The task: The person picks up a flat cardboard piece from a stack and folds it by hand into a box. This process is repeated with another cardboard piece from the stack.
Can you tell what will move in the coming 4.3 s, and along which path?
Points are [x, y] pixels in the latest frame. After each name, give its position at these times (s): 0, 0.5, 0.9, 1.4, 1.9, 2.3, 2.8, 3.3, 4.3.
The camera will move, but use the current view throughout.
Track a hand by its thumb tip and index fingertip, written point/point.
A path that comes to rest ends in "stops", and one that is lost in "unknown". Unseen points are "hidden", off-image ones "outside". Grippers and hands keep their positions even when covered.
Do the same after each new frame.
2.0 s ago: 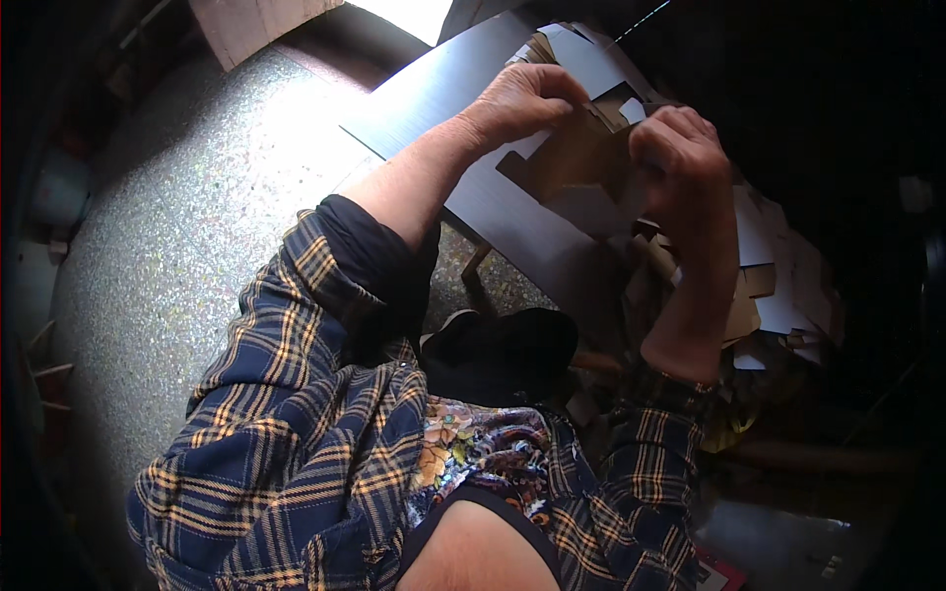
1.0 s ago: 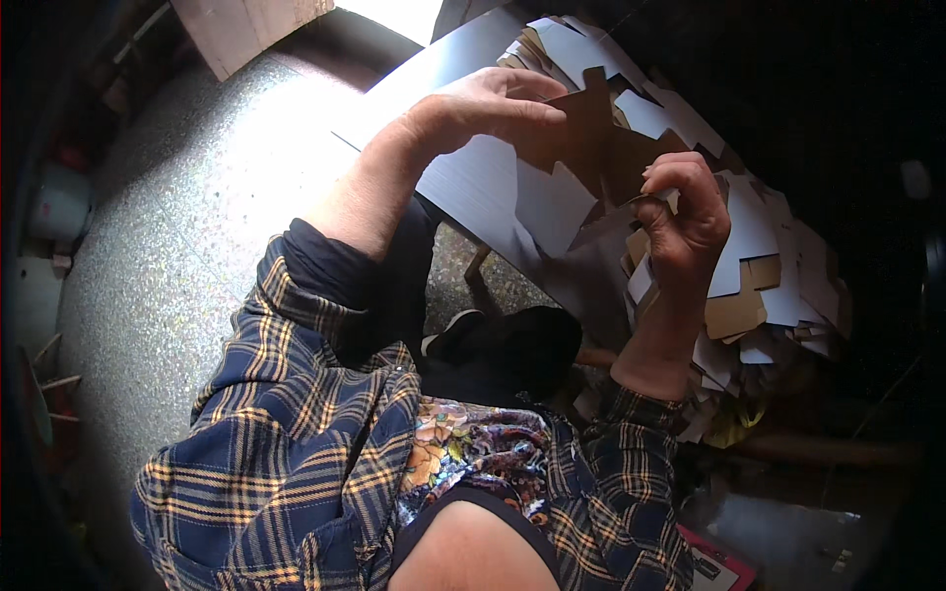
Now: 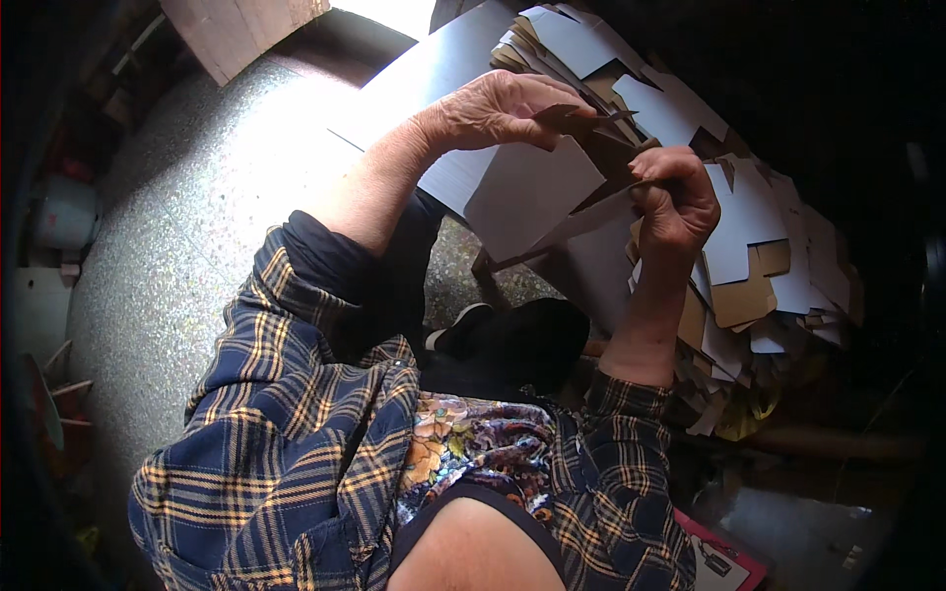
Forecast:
white and brown cardboard box: [562, 195] [566, 216] [566, 215] [566, 215] [570, 213] [566, 215] [565, 219] [569, 221] [555, 191]
left hand: [562, 154]/[594, 117] [559, 208]/[596, 161] [581, 188]/[584, 174] [575, 199]/[585, 177] [566, 201]/[586, 179] [555, 209]/[577, 183] [549, 213]/[575, 193] [547, 212]/[576, 191] [548, 171]/[531, 156]
right hand: [634, 183]/[651, 178] [621, 190]/[635, 190] [612, 192]/[628, 187] [622, 183]/[636, 163] [658, 171]/[658, 157] [654, 170]/[632, 153] [643, 174]/[612, 170] [609, 153]/[602, 171] [572, 139]/[577, 152]

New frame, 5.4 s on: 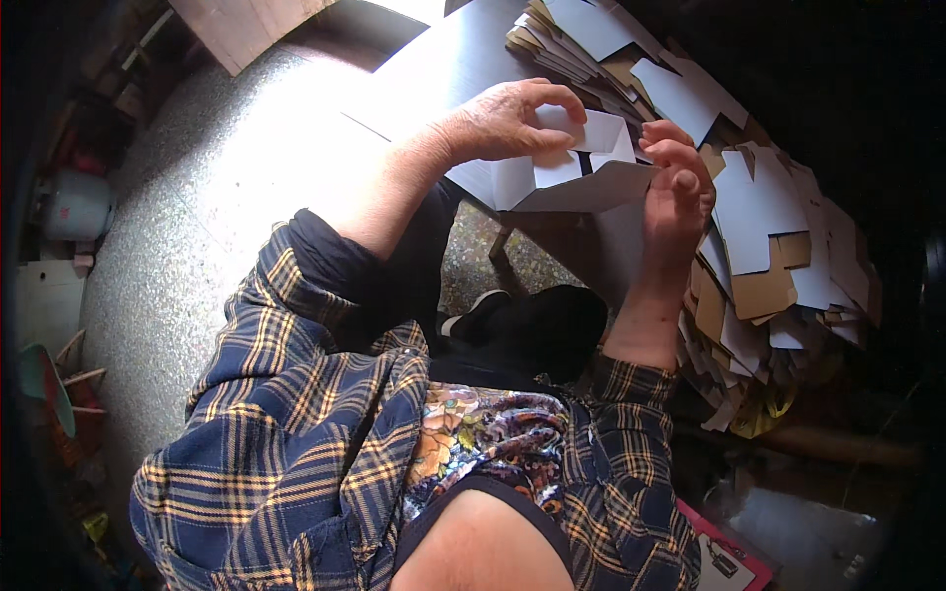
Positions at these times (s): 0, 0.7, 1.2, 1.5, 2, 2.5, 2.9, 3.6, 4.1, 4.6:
white and brown cardboard box: [572, 170] [561, 170] [562, 170] [564, 167] [563, 170] [566, 163] [569, 166] [572, 160] [562, 163] [589, 127]
left hand: [570, 148]/[579, 123] [570, 140]/[580, 122] [569, 131]/[579, 118] [569, 210]/[594, 109] [565, 209]/[594, 111] [561, 196]/[593, 102] [556, 194]/[594, 102] [556, 181]/[575, 85] [563, 183]/[594, 87] [556, 90]/[520, 4]
right hand: [666, 166]/[651, 150] [601, 139]/[603, 133] [589, 144]/[595, 149] [593, 144]/[600, 149] [591, 135]/[593, 130] [595, 131]/[603, 107] [596, 148]/[599, 109] [581, 198]/[605, 107] [564, 197]/[596, 98] [674, 177]/[651, 152]

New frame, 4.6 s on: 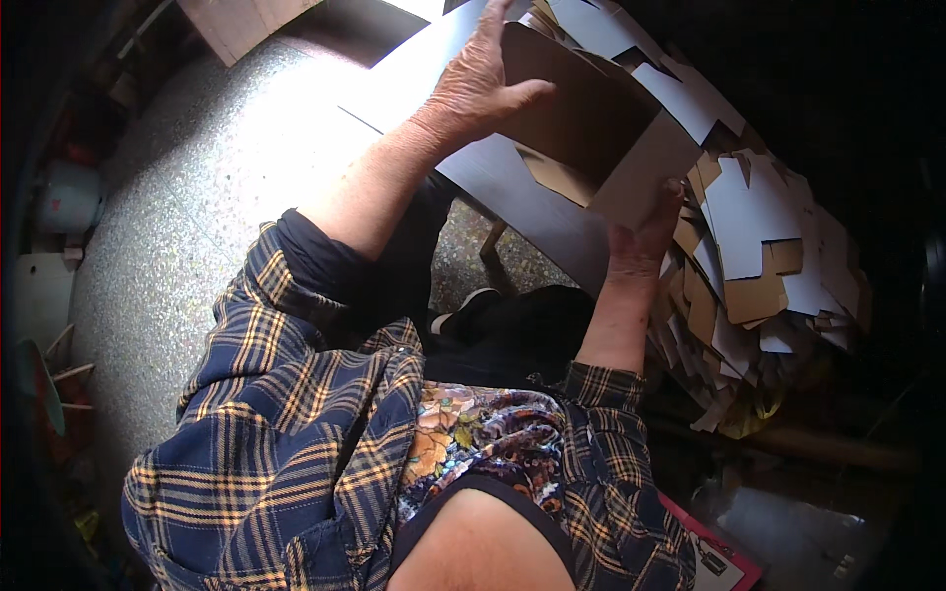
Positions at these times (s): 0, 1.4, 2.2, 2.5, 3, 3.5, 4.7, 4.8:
white and brown cardboard box: [588, 130] [557, 145] [554, 144] [570, 145] [565, 135] [562, 135] [576, 154] [576, 154]
left hand: [558, 91]/[526, 3] [544, 87]/[538, 85] [533, 111]/[537, 88] [573, 115]/[565, 66] [540, 118]/[557, 41] [515, 112]/[541, 64] [574, 164]/[579, 64] [568, 173]/[578, 70]
right hand: [671, 182]/[649, 157] [574, 161]/[603, 126] [585, 172]/[606, 133] [597, 164]/[623, 133] [561, 175]/[608, 137] [564, 167]/[613, 128] [629, 157]/[608, 143] [632, 160]/[611, 147]

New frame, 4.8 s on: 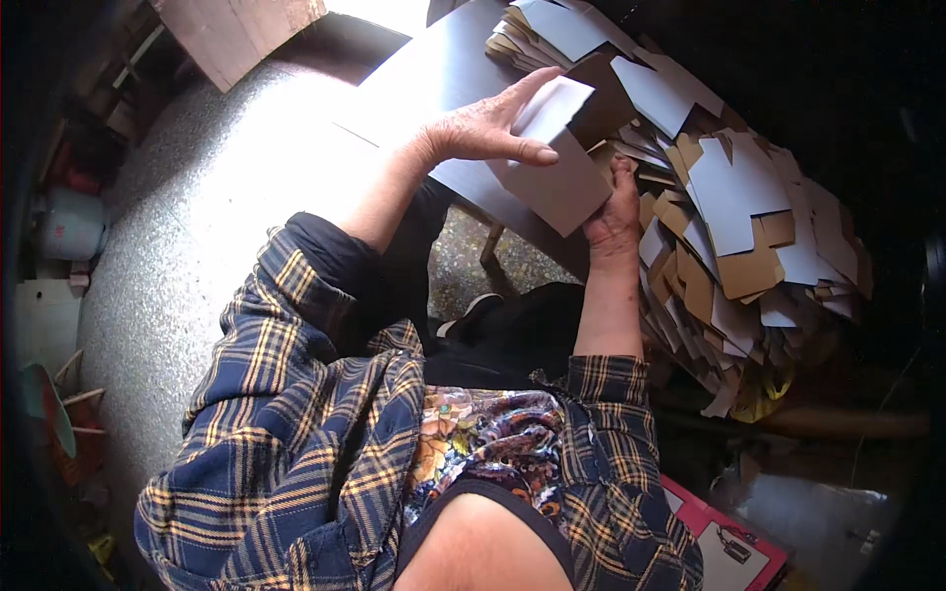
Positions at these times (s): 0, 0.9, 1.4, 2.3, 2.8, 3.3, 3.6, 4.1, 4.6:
white and brown cardboard box: [562, 151] [593, 127] [592, 124] [526, 140] [520, 131] [233, 177] hidden hidden hidden
white and brown cardboard box blank: [741, 210] [741, 210] [741, 210] [741, 210] [741, 210] [741, 210] [741, 210] [732, 209] [685, 176]
right hand: [617, 153]/[596, 142] [636, 161]/[632, 133] [612, 152]/[631, 129] [541, 156]/[547, 152] [529, 168]/[534, 144] [639, 184]/[645, 165] [706, 218]/[747, 201] [701, 226]/[742, 202] [675, 217]/[700, 189]

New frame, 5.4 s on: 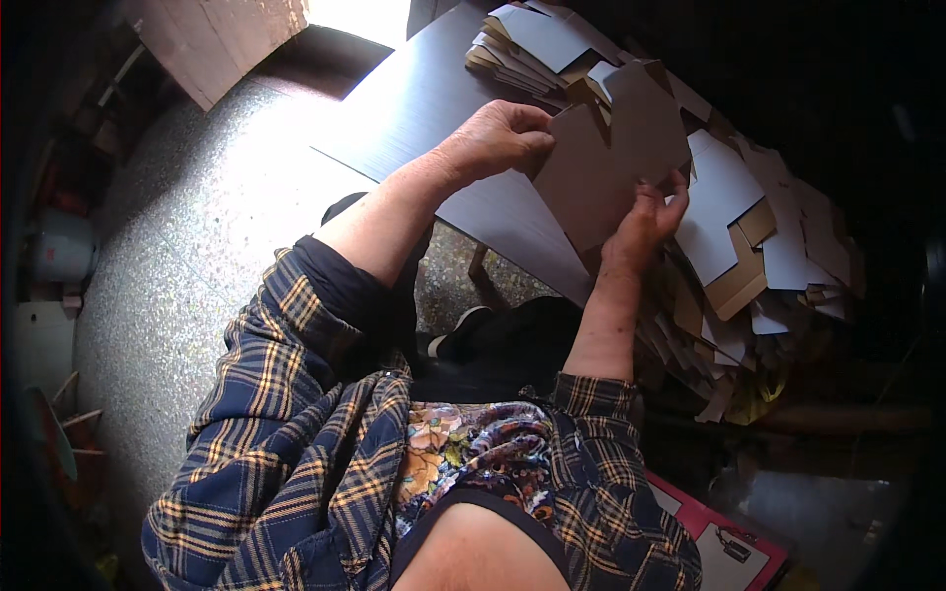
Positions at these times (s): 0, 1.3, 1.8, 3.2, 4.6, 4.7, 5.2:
white and brown cardboard box blank: [613, 163] [597, 178] [593, 194] [572, 200] [551, 206] [556, 205] [579, 208]
left hand: [554, 140]/[562, 143] [550, 155]/[569, 85] [606, 215]/[615, 109] [578, 161]/[569, 126] [569, 164]/[581, 117] [574, 158]/[584, 120] [587, 179]/[597, 158]
right hand: [636, 179]/[664, 166] [662, 202]/[678, 178] [655, 209]/[670, 182] [638, 207]/[647, 181] [553, 207]/[598, 136] [572, 197]/[608, 136] [625, 197]/[643, 151]

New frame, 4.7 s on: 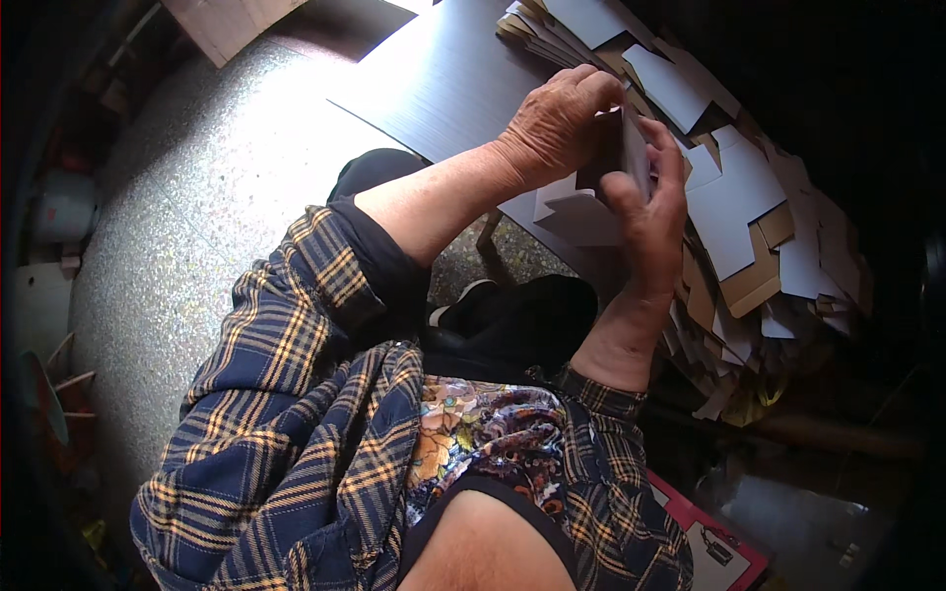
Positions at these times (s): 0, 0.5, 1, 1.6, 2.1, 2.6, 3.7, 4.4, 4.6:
white and brown cardboard box blank: [599, 177] [618, 184] [634, 190] [612, 192] [609, 185] [599, 162] [600, 112] [618, 130] [622, 138]
left hand: [606, 136]/[621, 99] [620, 158]/[631, 139] [619, 223]/[631, 189] [614, 220]/[613, 122] [605, 237]/[609, 121] [597, 200]/[590, 98] [556, 58]/[595, 89] [576, 141]/[597, 119] [605, 136]/[622, 114]
right hand: [605, 174]/[645, 117] [656, 181]/[678, 139] [671, 186]/[684, 150] [652, 193]/[668, 146] [639, 175]/[658, 139] [630, 164]/[640, 140] [602, 165]/[624, 145] [613, 164]/[611, 169] [606, 179]/[618, 155]

